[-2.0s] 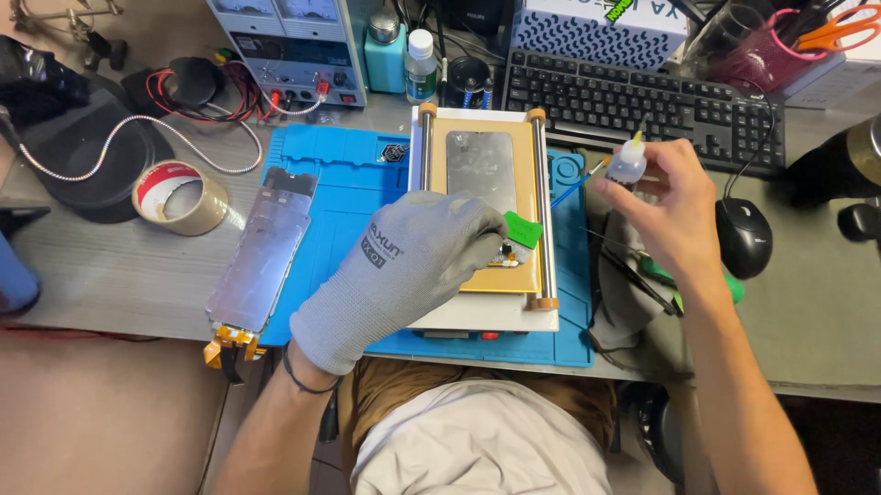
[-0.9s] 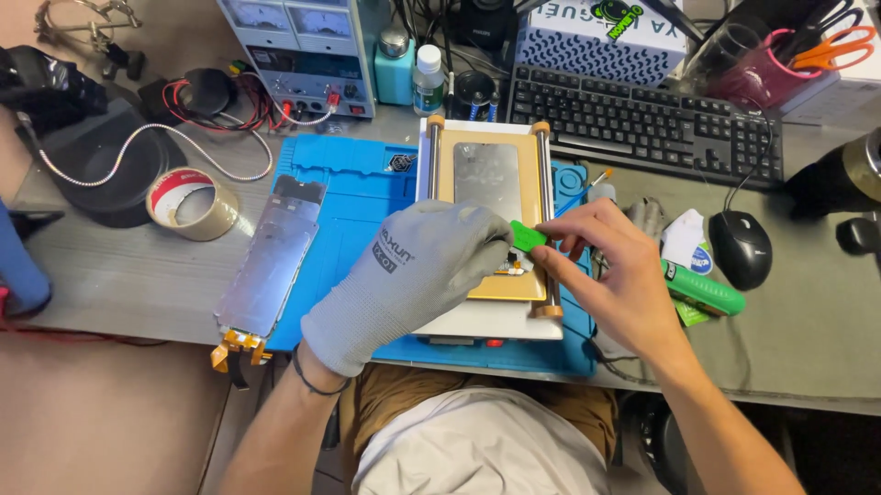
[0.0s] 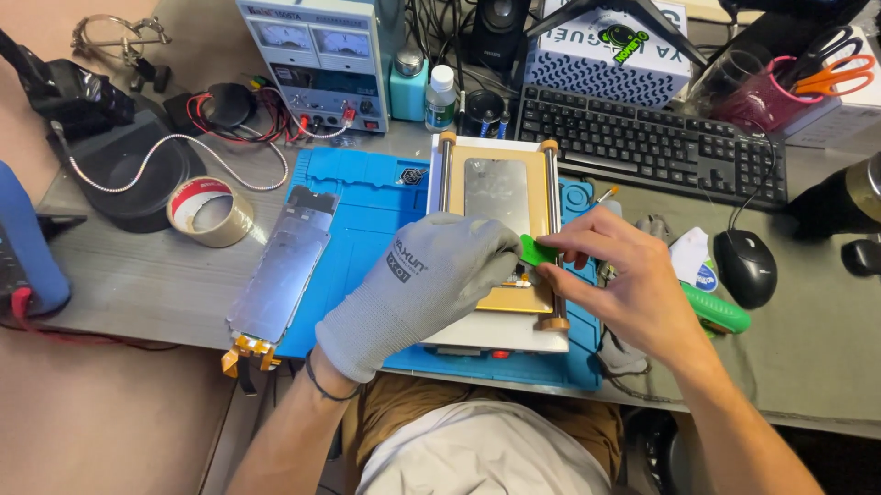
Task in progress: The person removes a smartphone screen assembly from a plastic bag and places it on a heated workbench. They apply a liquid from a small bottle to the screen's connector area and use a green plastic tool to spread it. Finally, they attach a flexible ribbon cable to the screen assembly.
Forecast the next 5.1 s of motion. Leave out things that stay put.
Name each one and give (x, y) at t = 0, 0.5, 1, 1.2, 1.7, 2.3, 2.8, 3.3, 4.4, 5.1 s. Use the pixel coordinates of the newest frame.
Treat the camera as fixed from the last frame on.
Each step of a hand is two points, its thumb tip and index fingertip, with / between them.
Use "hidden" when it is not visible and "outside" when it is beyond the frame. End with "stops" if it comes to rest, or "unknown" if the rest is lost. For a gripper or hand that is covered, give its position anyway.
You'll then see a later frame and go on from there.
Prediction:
green plastic pry card: (535, 252) (535, 251) (532, 251) (531, 251) (533, 249) (534, 251) (535, 253) (532, 253) (518, 251) (512, 249)
left hand: (515, 258)/(507, 250) (511, 257)/(504, 253) (512, 258)/(505, 254) (514, 258)/(509, 252) (512, 257)/(510, 254) (512, 258)/(508, 252) (512, 258)/(518, 247) (509, 258)/(518, 247) (487, 247)/(500, 228) (480, 251)/(501, 226)

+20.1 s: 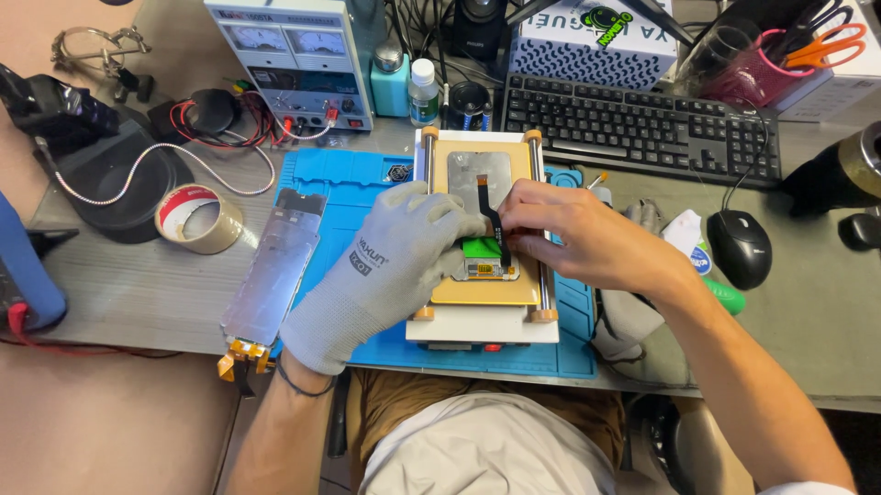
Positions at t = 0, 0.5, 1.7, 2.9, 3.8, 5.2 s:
green plastic pry card: (480, 249) (481, 249) (481, 250) (485, 246) (491, 249) (486, 306)
left hand: (469, 259)/(482, 232) (466, 252)/(481, 233) (467, 255)/(482, 233) (463, 248)/(488, 226) (477, 241)/(483, 230) (466, 295)/(469, 269)
right hand: (510, 243)/(498, 243) (509, 243)/(499, 244) (509, 244)/(501, 245) (517, 241)/(510, 237) (521, 244)/(518, 238) (503, 319)/(506, 312)

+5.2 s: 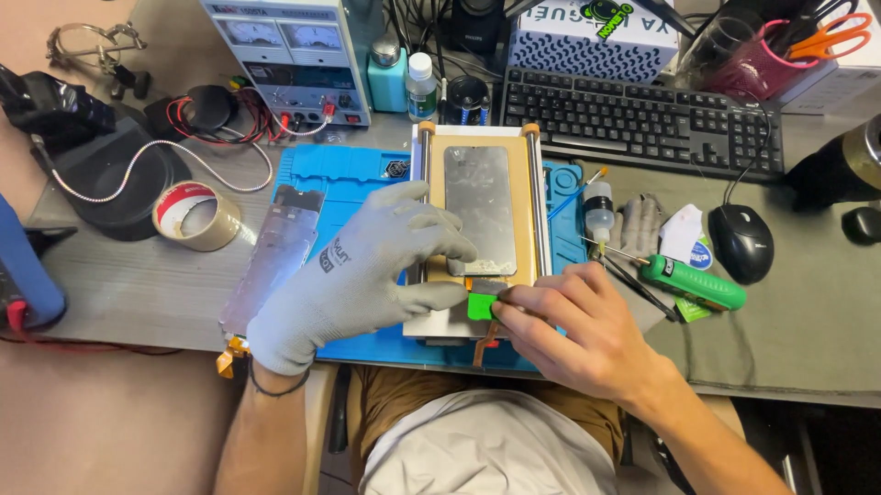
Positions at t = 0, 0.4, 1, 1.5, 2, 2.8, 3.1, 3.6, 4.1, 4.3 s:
green plastic pry card: (482, 305) (481, 316) (652, 192) stops
smartphone screen with ribbon cable: (479, 210) (479, 210) (479, 210) (479, 210) (479, 210) (480, 210) (481, 210) (483, 203) (491, 192) (496, 178)
left hand: (463, 293)/(466, 267) (466, 277)/(467, 270) (486, 280)/(483, 258) (472, 291)/(475, 263) (453, 293)/(473, 264) (471, 277)/(468, 279) (476, 266)/(467, 272) (472, 256)/(470, 260) (472, 228)/(478, 232) (475, 201)/(476, 209)
right hand: (501, 318)/(503, 310) (509, 324)/(506, 322) (669, 203)/(675, 193) (644, 221)/(653, 204) (521, 343)/(553, 306) (532, 352)/(556, 321) (543, 337)/(554, 309) (523, 338)/(529, 301) (505, 331)/(517, 291) (507, 331)/(518, 292)

